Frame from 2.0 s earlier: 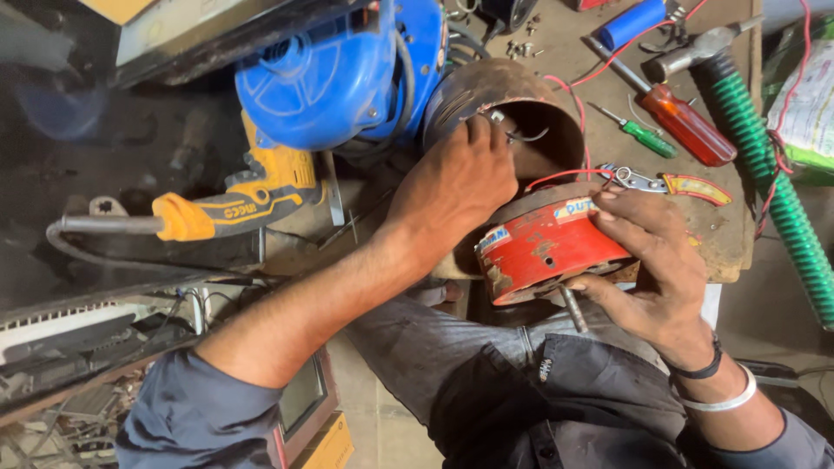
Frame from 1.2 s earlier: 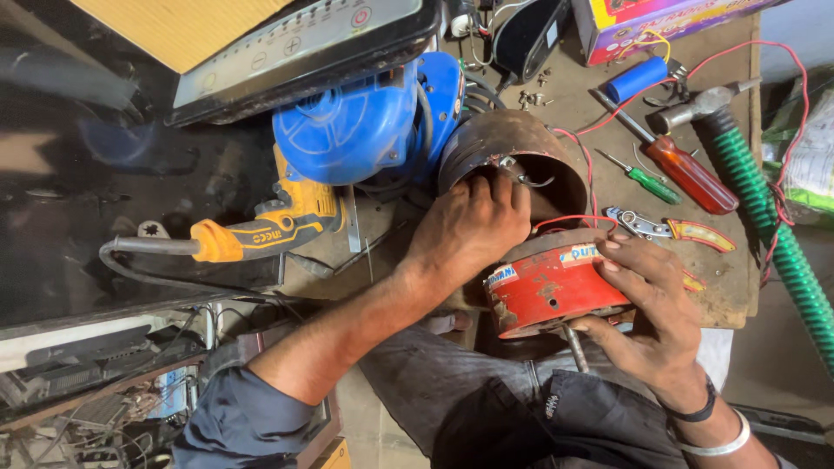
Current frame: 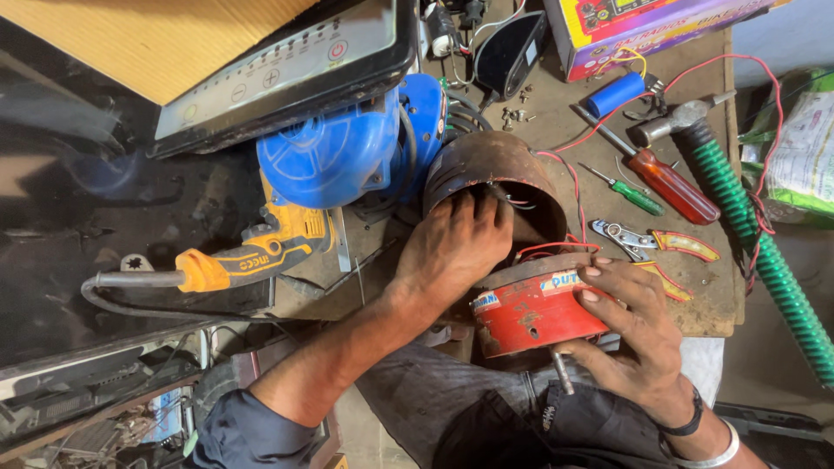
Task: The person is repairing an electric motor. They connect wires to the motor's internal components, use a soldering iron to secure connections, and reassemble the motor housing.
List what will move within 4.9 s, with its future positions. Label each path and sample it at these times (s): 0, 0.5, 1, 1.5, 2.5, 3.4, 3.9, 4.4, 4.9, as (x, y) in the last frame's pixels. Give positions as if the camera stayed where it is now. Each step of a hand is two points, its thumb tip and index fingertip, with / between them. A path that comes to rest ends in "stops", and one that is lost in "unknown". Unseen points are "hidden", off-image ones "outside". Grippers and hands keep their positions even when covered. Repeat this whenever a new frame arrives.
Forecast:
red electric motor body: (541, 306) (550, 306) (555, 301) (547, 300) (544, 294) (547, 300) (550, 302) (556, 300) (550, 303)
blue motor lead wire: hidden hidden (470, 212) hidden hidden hidden (489, 183) (497, 192) (499, 194)
left hand: (486, 219)/(490, 192) (490, 233)/(510, 201) (481, 248)/(482, 193) (506, 209)/(501, 199) (512, 192)/(513, 185) (494, 224)/(502, 203) (493, 216)/(494, 188) (479, 239)/(490, 203) (478, 240)/(486, 210)
right hand: (553, 346)/(585, 292) (557, 343)/(592, 288) (558, 341)/(596, 286) (555, 342)/(592, 282) (549, 337)/(587, 277) (555, 343)/(592, 283) (557, 343)/(598, 285) (567, 344)/(608, 239) (563, 320)/(591, 251)

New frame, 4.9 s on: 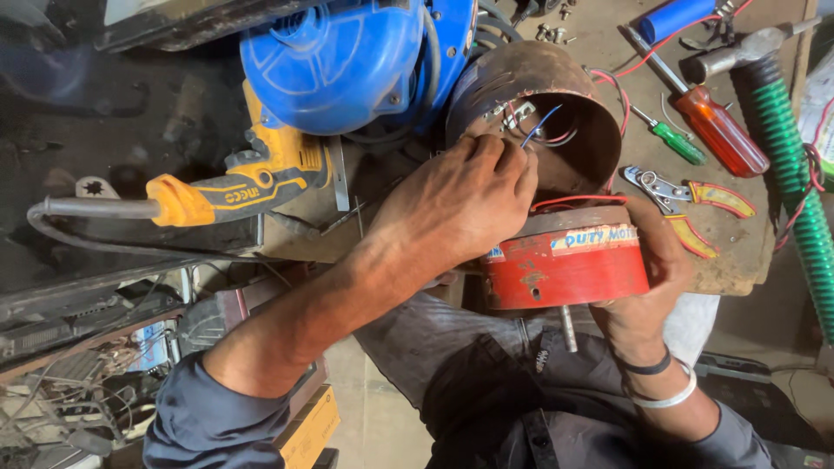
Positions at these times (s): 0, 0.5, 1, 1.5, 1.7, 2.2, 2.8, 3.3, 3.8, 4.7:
red electric motor body: (564, 259) (584, 249) (580, 241) (578, 239) (576, 239) (569, 229) (605, 247) (595, 250) (588, 255) (588, 255)
rusty metal motor cover: (534, 120) (534, 120) (534, 120) (555, 114) (551, 117) (542, 111) (555, 129) (545, 131) (542, 128) (516, 109)
small green screwdriver: (670, 138) (670, 138) (670, 138) (670, 138) (670, 138) (670, 138) (670, 138) (670, 138) (667, 143) (557, 128)
blue motor lead wire: (537, 128) (529, 132) (539, 181) stops
left hand: (499, 184)/(512, 150) (526, 187)/(539, 129) (507, 142)/(511, 114) (509, 134)/(511, 114) (492, 142)/(497, 122) (510, 143)/(512, 131) (512, 131)/(510, 101) (507, 159)/(503, 114) (510, 162)/(498, 112) (487, 148)/(480, 105)
right hand: (585, 278)/(619, 205) (617, 234)/(632, 178) (639, 230)/(627, 170) (642, 250)/(628, 170) (649, 256)/(625, 170) (618, 240)/(622, 172) (670, 249)/(670, 203) (661, 259)/(663, 211) (673, 174)/(689, 151) (543, 146)/(559, 129)

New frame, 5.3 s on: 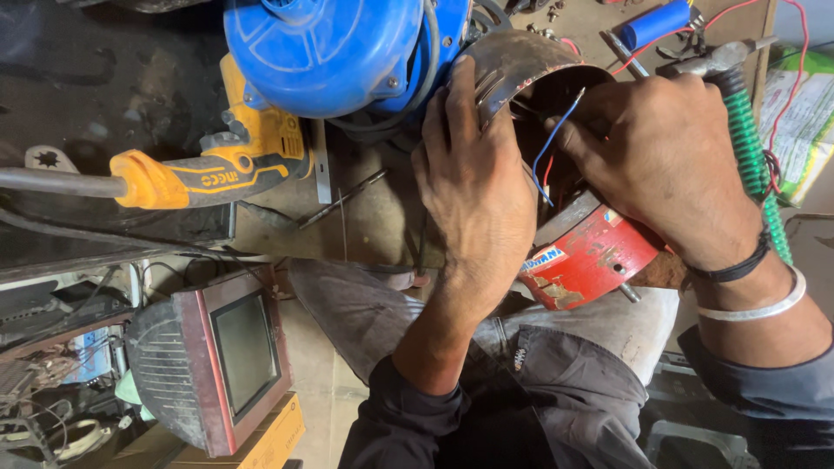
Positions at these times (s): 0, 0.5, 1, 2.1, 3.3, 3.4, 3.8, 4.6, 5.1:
rusty metal motor cover: (534, 98) (533, 94) (526, 107) (525, 92) (535, 99) (537, 99) (538, 102) (547, 137) (543, 118)
small green screwdriver: (563, 121) (541, 110) (542, 104) (543, 101) (541, 103) (541, 103) (661, 125) (664, 293) (661, 278)
left hand: (503, 132)/(494, 84) (502, 136)/(496, 87) (494, 154)/(438, 105) (514, 156)/(455, 106) (523, 158)/(463, 98) (522, 159)/(462, 100) (518, 160)/(461, 104) (494, 197)/(466, 145) (522, 217)/(522, 185)
right hand: (564, 129)/(577, 116) (559, 138)/(575, 122) (552, 127)/(592, 107) (598, 109)/(584, 86) (579, 127)/(551, 97) (573, 127)/(544, 95) (652, 131)/(672, 113) (581, 303)/(678, 225) (582, 279)/(654, 210)

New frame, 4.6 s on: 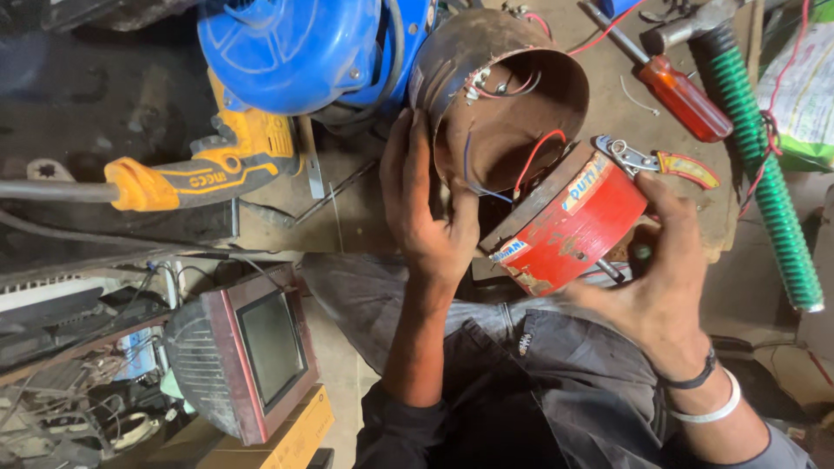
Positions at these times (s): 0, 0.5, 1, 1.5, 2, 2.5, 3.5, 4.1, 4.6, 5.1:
red electric motor body: (568, 219) (563, 214) (554, 213) (556, 208) (551, 204) (587, 202) (692, 204) (627, 186) (647, 185) (627, 190)
rusty metal motor cover: (500, 102) (493, 83) (493, 83) (493, 83) (493, 83) (493, 83) (496, 167) (462, 169) (472, 178) (480, 181)
small green screwdriver: (642, 251) (637, 237) (628, 240) (617, 238) (620, 234) (648, 199) hidden hidden hidden hidden
blue motor lead wire: (468, 169) (468, 169) (500, 82) (476, 78) (488, 92) (501, 125) (531, 205) stops
left hand: (458, 168)/(418, 117) (476, 180)/(463, 144) (483, 154)/(472, 127) (480, 146)/(460, 128) (482, 142)/(481, 103) (491, 161)/(497, 122) (543, 220)/(422, 153) (449, 196)/(364, 138) (452, 237)/(376, 173) (451, 234)/(385, 162)
right hand: (560, 270)/(648, 180) (557, 244)/(623, 167) (550, 246)/(621, 175) (545, 270)/(628, 158) (567, 230)/(628, 175) (686, 165)/(647, 158) (711, 158)/(685, 164) (732, 158)/(685, 170) (760, 171)/(713, 180) (716, 178)/(717, 188)

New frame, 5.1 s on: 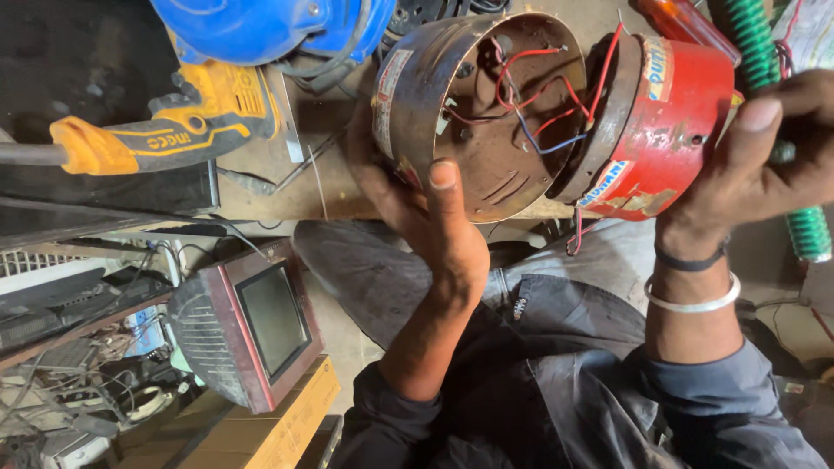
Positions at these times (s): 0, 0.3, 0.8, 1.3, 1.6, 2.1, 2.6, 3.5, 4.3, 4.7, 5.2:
rusty metal motor cover: (477, 117) (469, 112) (431, 119) (435, 93) (433, 97) (439, 95) (446, 95) (432, 118) (431, 103) (434, 103) (439, 99)
small green screwdriver: hidden (716, 252) (611, 202) (513, 161) hidden hidden hidden hidden hidden hidden hidden
left hand: (444, 178)/(369, 104) (419, 163)/(362, 106) (374, 149)/(321, 101) (442, 122)/(384, 53) (432, 129)/(367, 57) (449, 129)/(374, 72) (457, 128)/(389, 68) (470, 127)/(438, 100) (472, 128)/(434, 88) (476, 120)/(442, 84) (476, 115)/(465, 87)
right hand: (755, 106)/(752, 122) (632, 190)/(684, 151) (551, 153)/(561, 135) (495, 149)/(499, 114) (494, 125)/(496, 105) (519, 120)/(510, 111) (519, 111)/(516, 99) (540, 100)/(548, 109) (531, 98)/(545, 93) (537, 86)/(552, 84) (539, 69)/(540, 67)

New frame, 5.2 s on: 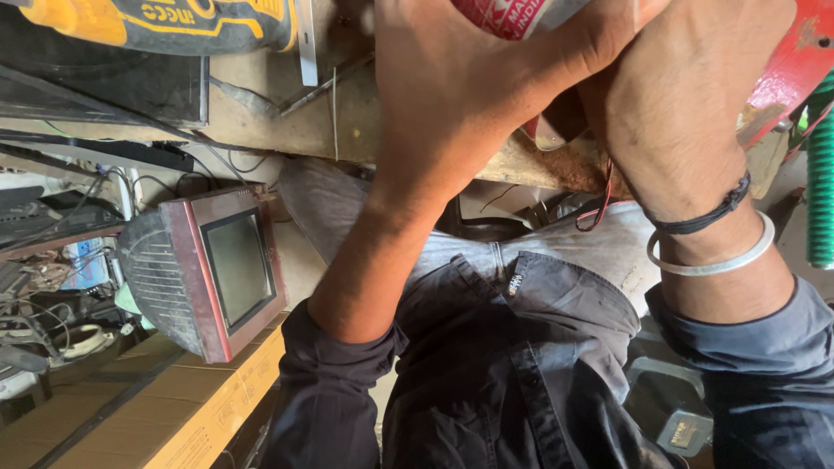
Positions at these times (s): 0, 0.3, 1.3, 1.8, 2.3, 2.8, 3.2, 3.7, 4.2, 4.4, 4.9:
rusty metal motor cover: (537, 20) (542, 19) (559, 16) (556, 16) (550, 20) (563, 26) (561, 23) (559, 12) (550, 17) (549, 21) (501, 47)
small green screwdriver: hidden hidden hidden hidden hidden hidden hidden (646, 157) (614, 200) (606, 207) (588, 222)
left hand: (617, 19)/outside (615, 20)/outside (655, 22)/outside (652, 12)/(581, 1) (648, 23)/outside (654, 29)/outside (625, 18)/outside (492, 62)/outside (512, 118)/(419, 2) (533, 141)/(421, 30) (441, 216)/(336, 51)
right hand: (637, 14)/(637, 13) (634, 18)/(632, 17) (628, 43)/(636, 14) (620, 42)/(630, 21) (626, 28)/(628, 32) (621, 38)/(620, 32) (615, 53)/(626, 24) (598, 125)/(612, 90) (574, 175)/(578, 133) (555, 164)/(582, 170) (535, 197)/(560, 195)

